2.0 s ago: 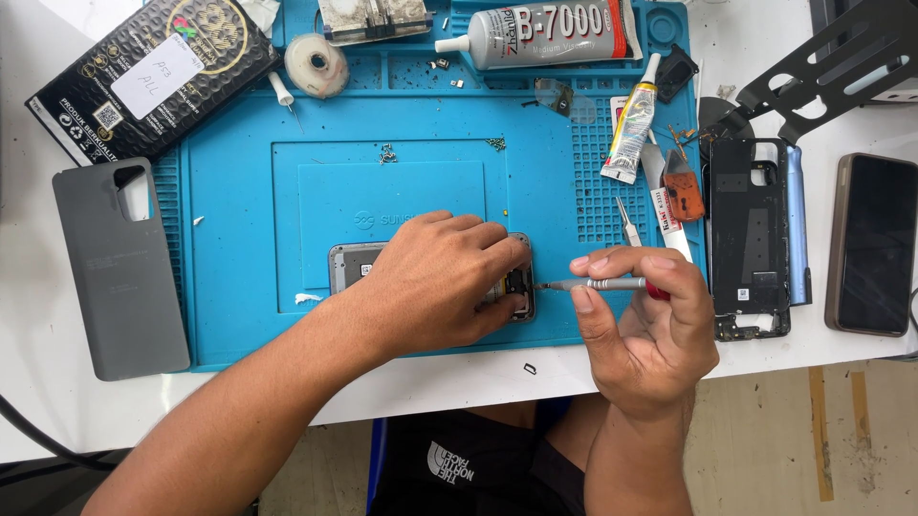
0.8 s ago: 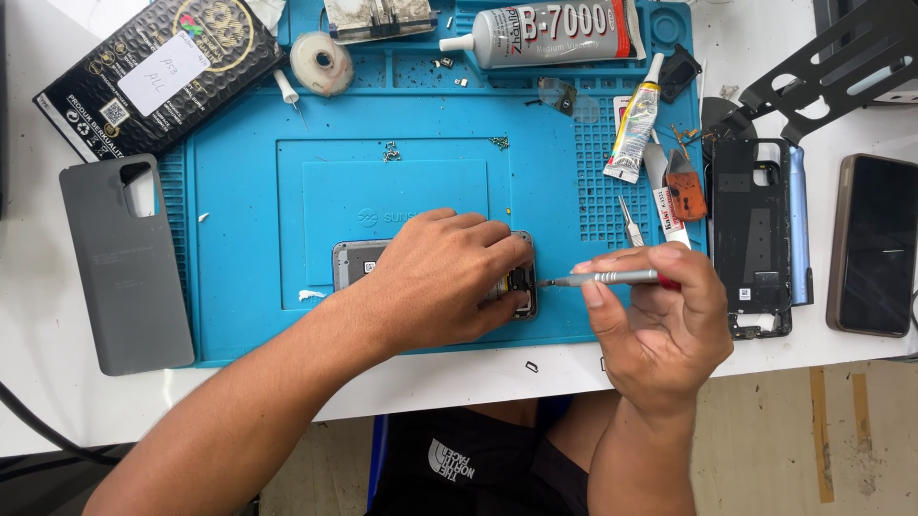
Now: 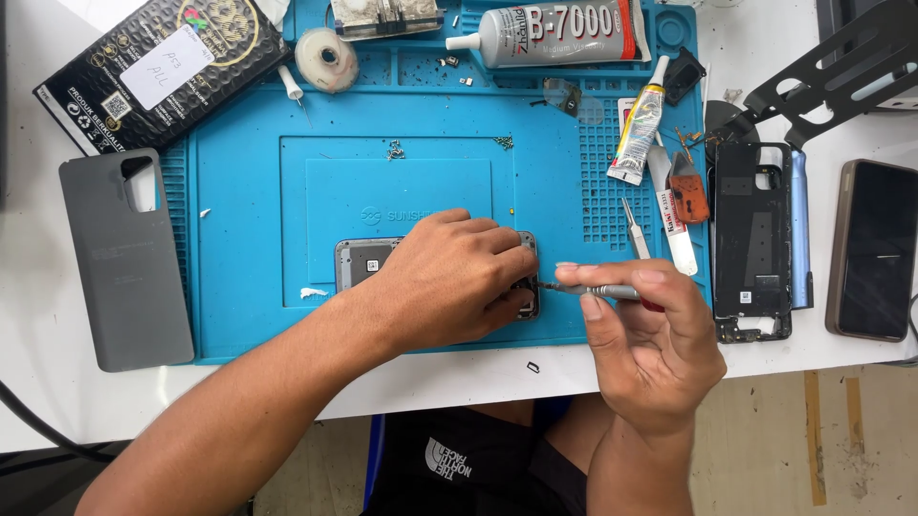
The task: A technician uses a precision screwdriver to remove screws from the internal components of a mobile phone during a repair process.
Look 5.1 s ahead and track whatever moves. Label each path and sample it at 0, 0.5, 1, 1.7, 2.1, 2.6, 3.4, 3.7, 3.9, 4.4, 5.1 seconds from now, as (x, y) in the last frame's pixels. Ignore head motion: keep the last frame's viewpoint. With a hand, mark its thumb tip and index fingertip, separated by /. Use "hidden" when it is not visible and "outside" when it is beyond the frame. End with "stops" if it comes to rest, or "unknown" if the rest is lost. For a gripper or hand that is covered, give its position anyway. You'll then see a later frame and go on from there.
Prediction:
silver precision screwdriver with red cap: (602, 291) (608, 284) (607, 284) (606, 287) (609, 289) (616, 288) (625, 285) (633, 286) (633, 288) (615, 299) (581, 309)
left hand: (524, 290)/(507, 279) (525, 289)/(518, 277) (524, 285)/(516, 280) (513, 280)/(515, 281) (511, 273)/(504, 283) (517, 276)/(514, 280) (524, 281)/(520, 280) (531, 288)/(525, 281) (534, 285)/(521, 283) (513, 261)/(509, 267) (490, 212)/(481, 224)
right hand: (591, 301)/(640, 271) (599, 292)/(642, 259) (592, 292)/(658, 256) (588, 300)/(646, 264) (592, 295)/(660, 267) (598, 293)/(672, 266) (612, 289)/(690, 260) (618, 289)/(706, 260) (614, 288)/(706, 261) (608, 302)/(671, 259) (564, 313)/(601, 290)

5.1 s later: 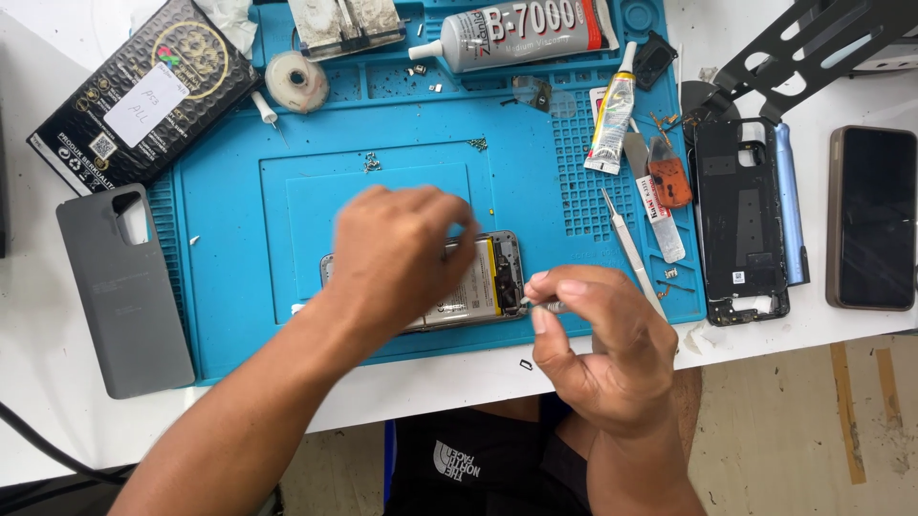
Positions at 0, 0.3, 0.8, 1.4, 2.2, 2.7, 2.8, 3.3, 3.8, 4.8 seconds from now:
silver precision screwdriver with red cap: (556, 304) (575, 297) (562, 306) (568, 303) (570, 298) (565, 299) (567, 299) (568, 309) (561, 315) (557, 319)
left hand: (466, 215)/(459, 227) (375, 151)/(376, 156) (364, 171)/(374, 164) (372, 181)/(383, 149) (495, 308)/(512, 285) (498, 324)/(505, 297) (499, 321)/(510, 296) (499, 323)/(511, 296) (498, 322)/(504, 301) (499, 321)/(499, 300)
right hand: (543, 309)/(570, 284) (543, 305)/(585, 275) (539, 311)/(559, 290) (542, 310)/(569, 282) (537, 317)/(584, 278) (543, 313)/(576, 275) (537, 321)/(579, 278) (550, 319)/(578, 292) (543, 319)/(571, 300) (545, 323)/(565, 313)

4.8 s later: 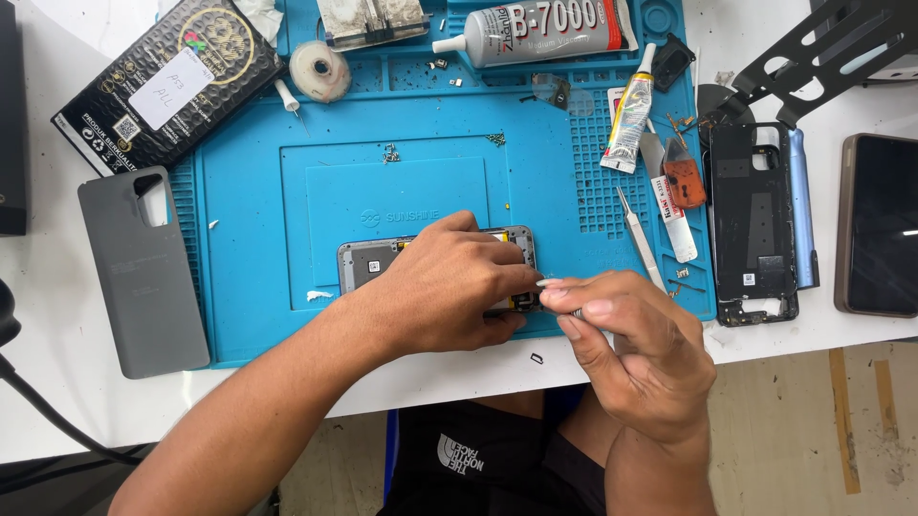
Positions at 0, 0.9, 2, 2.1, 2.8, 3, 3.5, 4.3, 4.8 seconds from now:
silver precision screwdriver with red cap: (578, 312) (584, 303) (596, 297) (595, 298) (604, 289) (609, 286) (635, 279) (643, 274) (639, 272)
left hand: (513, 316)/(514, 295) (515, 318)/(510, 294) (516, 316)/(528, 293) (518, 316)/(527, 294) (522, 311)/(519, 303) (522, 314)/(515, 301) (531, 303)/(506, 311) (521, 293)/(509, 313) (530, 293)/(514, 310)
right hand: (564, 317)/(588, 305) (558, 321)/(596, 289) (573, 310)/(628, 274) (576, 310)/(625, 275) (592, 301)/(642, 249) (597, 296)/(653, 242) (624, 292)/(697, 232) (633, 282)/(696, 228) (629, 277)/(689, 228)

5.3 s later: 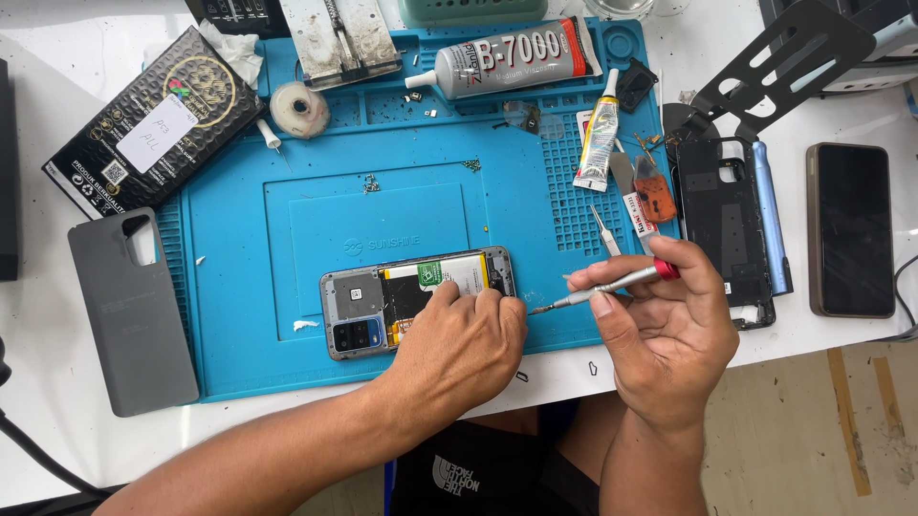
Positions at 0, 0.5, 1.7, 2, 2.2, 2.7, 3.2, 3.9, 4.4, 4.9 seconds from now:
silver precision screwdriver with red cap: (604, 290) (605, 291) (627, 299) (647, 293) (645, 301) (593, 309) (577, 318) (565, 318) (560, 329) (568, 338)
opened phone with exposed battery: (420, 302) (420, 302) (422, 300) (422, 301) (432, 298) (442, 296) stops
left hand: (506, 312)/(498, 329) (497, 294)/(488, 300) (476, 360)/(480, 244) (474, 346)/(466, 245) (481, 345)/(475, 245) (491, 348)/(487, 242) (495, 346)/(485, 248) (493, 346)/(485, 250) (495, 343)/(489, 249) (490, 345)/(491, 246)
right hand: (598, 296)/(648, 243) (598, 297)/(649, 244) (619, 304)/(680, 253) (641, 298)/(715, 250) (637, 309)/(710, 262) (581, 319)/(622, 272) (562, 330)/(600, 295) (549, 324)/(574, 308) (545, 337)/(569, 326) (549, 340)/(556, 332)

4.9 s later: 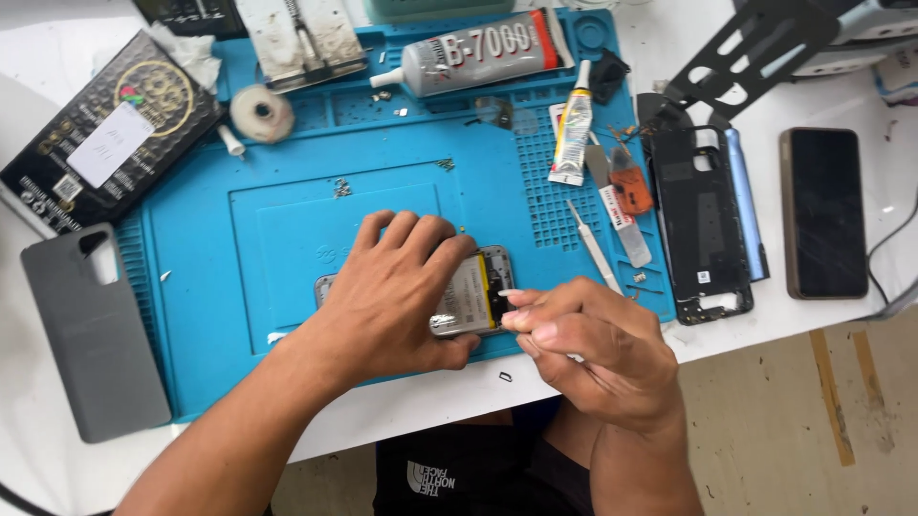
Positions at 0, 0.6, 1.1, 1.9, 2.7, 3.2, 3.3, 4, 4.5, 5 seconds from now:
silver precision screwdriver with red cap: (545, 341) (558, 350) (541, 347) (539, 359) (545, 324) (563, 340) (565, 340) (580, 334) (583, 333) (550, 346)
left hand: (471, 348)/(467, 247) (496, 330)/(496, 256) (492, 327)/(489, 268) (497, 322)/(496, 265) (497, 320)/(496, 305) (497, 320)/(486, 318) (500, 320)/(489, 318) (499, 309)/(485, 318) (494, 308)/(491, 317) (491, 314)/(484, 319)
right hand: (526, 343)/(531, 336) (519, 342)/(537, 330) (502, 341)/(517, 327) (492, 349)/(513, 343) (524, 331)/(538, 310) (517, 332)/(529, 313) (520, 333)/(528, 316) (527, 323)/(538, 302) (532, 323)/(542, 302) (526, 331)/(528, 328)

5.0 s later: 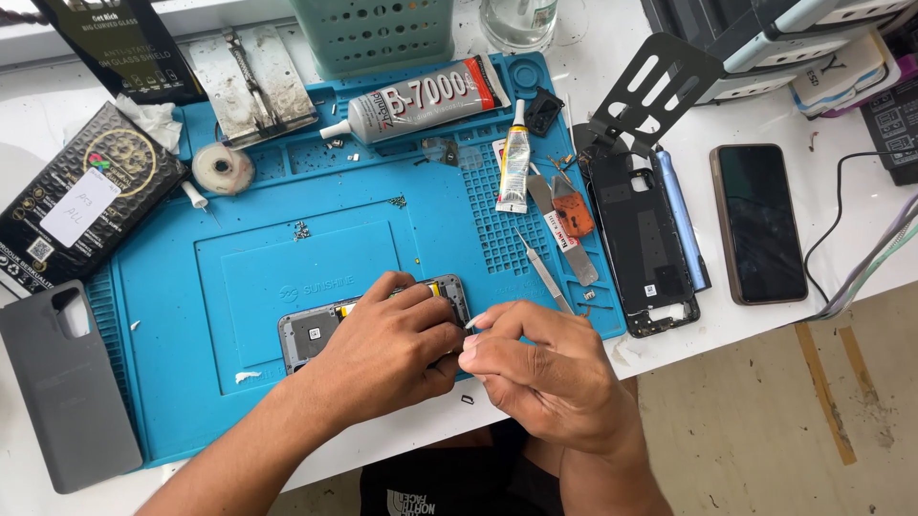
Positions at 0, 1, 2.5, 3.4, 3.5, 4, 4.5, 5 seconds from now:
silver precision screwdriver with red cap: (491, 373) (490, 335) (481, 359) (475, 358) (477, 361) (486, 342) (484, 342) (470, 363)
left hand: (450, 342)/(444, 348) (451, 364)/(439, 315) (458, 344)/(437, 356) (461, 354)/(441, 354) (462, 357)/(442, 353) (453, 365)/(448, 349) (452, 365)/(450, 342) (454, 363)/(439, 350)
right hand: (471, 359)/(466, 358) (484, 350)/(504, 314) (480, 361)/(479, 348) (470, 371)/(486, 356) (474, 368)/(487, 360) (474, 354)/(495, 327) (467, 364)/(493, 326) (464, 363)/(464, 345)

